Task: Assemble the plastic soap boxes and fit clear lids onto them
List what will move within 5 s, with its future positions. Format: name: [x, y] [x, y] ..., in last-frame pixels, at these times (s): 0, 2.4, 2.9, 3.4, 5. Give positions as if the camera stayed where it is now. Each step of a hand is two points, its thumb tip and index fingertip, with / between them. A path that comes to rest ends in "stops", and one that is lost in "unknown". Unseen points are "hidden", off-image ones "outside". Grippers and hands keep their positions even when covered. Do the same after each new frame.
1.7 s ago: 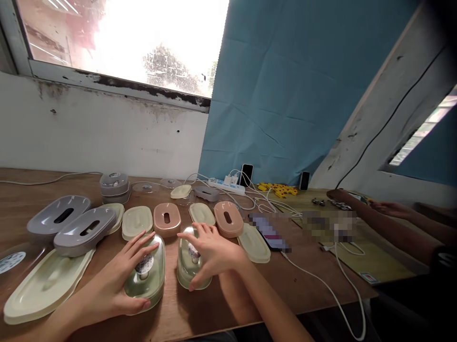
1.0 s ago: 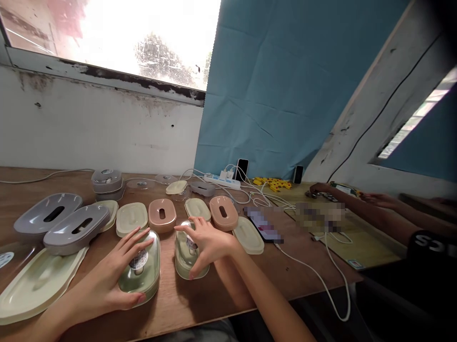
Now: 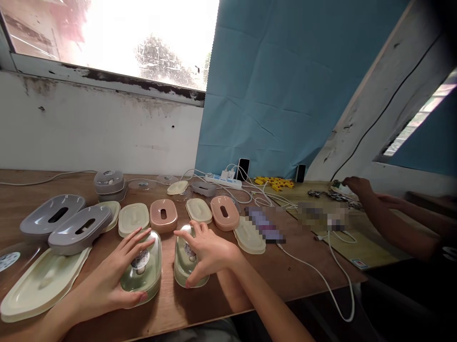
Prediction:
green soap box with clear lid: [141, 267] [142, 251] stops
large cream tray: [44, 282] hidden hidden hidden [66, 272]
large grey slotted soap box shell: [80, 229] [80, 229] [80, 229] [80, 229] [30, 267]
large pink slotted soap box shell: [225, 213] [250, 228] [251, 231] [235, 241] [237, 242]
medium cream tray: [250, 236] [247, 247] [242, 243] [225, 252] [225, 248]
right hand: [191, 297]/[174, 233] [260, 244]/[256, 237] [252, 249]/[252, 241] [237, 262]/[238, 248] [233, 262]/[237, 245]

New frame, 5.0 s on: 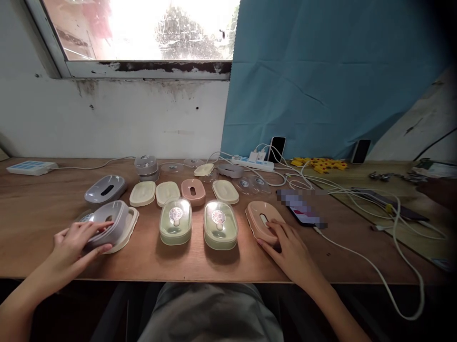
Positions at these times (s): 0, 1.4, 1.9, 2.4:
large cream tray: [124, 231] [139, 220] [149, 239] [138, 235]
large grey slotted soap box shell: [104, 223] [125, 220] [133, 236] [134, 236]
large clear lid with sticker: [89, 220] [89, 220] [89, 220] [83, 228]
left hand: [107, 240]/[112, 225] [134, 232]/[134, 218] [143, 252]/[146, 229] [89, 236]/[60, 223]

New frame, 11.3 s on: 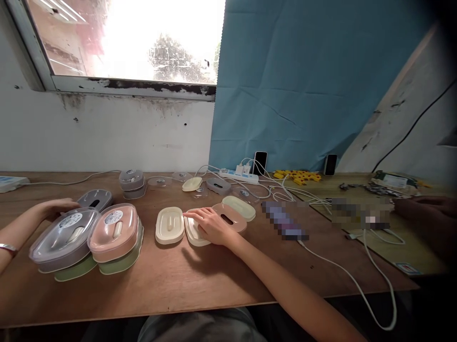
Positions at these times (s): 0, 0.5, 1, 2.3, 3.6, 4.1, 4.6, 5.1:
small grey slotted soap box shell: hidden hidden [185, 187] [198, 217] [197, 225] stops
small grey slotted soap box shell: hidden hidden [191, 208] hidden [166, 222] [169, 222] [168, 219] [166, 220]
small cream tray: [169, 225] [169, 225] [169, 225] [169, 225] [172, 244] [177, 245] hidden hidden
small cream tray: [196, 229] [204, 235] [204, 235] [204, 235] hidden hidden hidden hidden
right hand: [201, 224]/[183, 216] [203, 217]/[190, 206] [215, 194]/[201, 193] [211, 211]/[213, 211] [189, 235]/[190, 208] [188, 234]/[191, 209] [240, 194]/[244, 186] [244, 200]/[257, 193]

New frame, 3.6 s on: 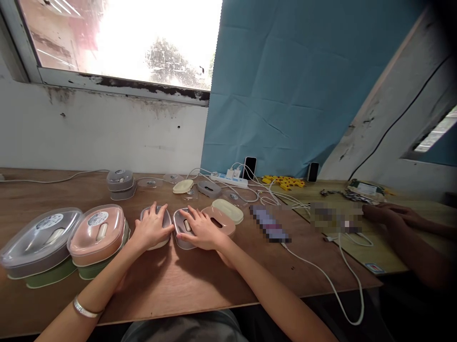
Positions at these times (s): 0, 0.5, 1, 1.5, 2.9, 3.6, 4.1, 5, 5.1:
small clear lid with sticker: [234, 197] [234, 197] [234, 197] [236, 198] [237, 199] [236, 198] [225, 196] [183, 221] [184, 221]
left hand: [172, 223]/[166, 205] [171, 227]/[166, 216] [173, 230]/[171, 209] [167, 233]/[168, 209] [167, 230]/[168, 210] [167, 230]/[168, 208] [170, 227]/[169, 204] [163, 227]/[164, 212] [164, 225]/[163, 208]
right hand: [177, 237]/[179, 211] [176, 237]/[180, 212] [229, 198]/[233, 190] [233, 203]/[246, 197] [232, 201]/[247, 197] [232, 198]/[248, 196] [217, 195]/[232, 189] [174, 247]/[173, 222] [175, 245]/[174, 219]

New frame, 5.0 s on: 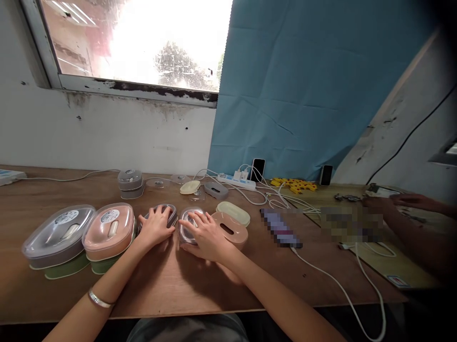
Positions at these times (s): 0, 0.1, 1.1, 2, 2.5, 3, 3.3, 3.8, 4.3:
small grey slotted soap box shell: [191, 230] [192, 230] [191, 232] [192, 232] [193, 227] [197, 239] [197, 239] [197, 239] [197, 230]
small grey slotted soap box shell: [164, 218] [164, 217] [166, 218] [167, 219] [165, 214] [186, 214] [192, 204] [192, 206] [167, 198]
small cream tray: hidden hidden [164, 239] [163, 241] [175, 235] [191, 228] [193, 218] [192, 220] hidden
small clear lid with sticker: [191, 221] [192, 222] [191, 224] [191, 224] [193, 220] [195, 226] [197, 231] [197, 226] [196, 222]
left hand: [171, 226]/[171, 212] [172, 225]/[170, 208] [175, 220]/[173, 207] [171, 233]/[172, 216] [173, 227]/[168, 210] [181, 234]/[192, 211] [182, 220]/[188, 202] [188, 217]/[187, 205] [167, 205]/[164, 189]
right hand: [181, 247]/[180, 222] [182, 246]/[182, 219] [184, 237]/[187, 226] [184, 236]/[188, 225] [188, 246]/[191, 225] [194, 227]/[200, 195] [199, 215]/[206, 204] [199, 214]/[207, 210] [198, 213]/[203, 199]

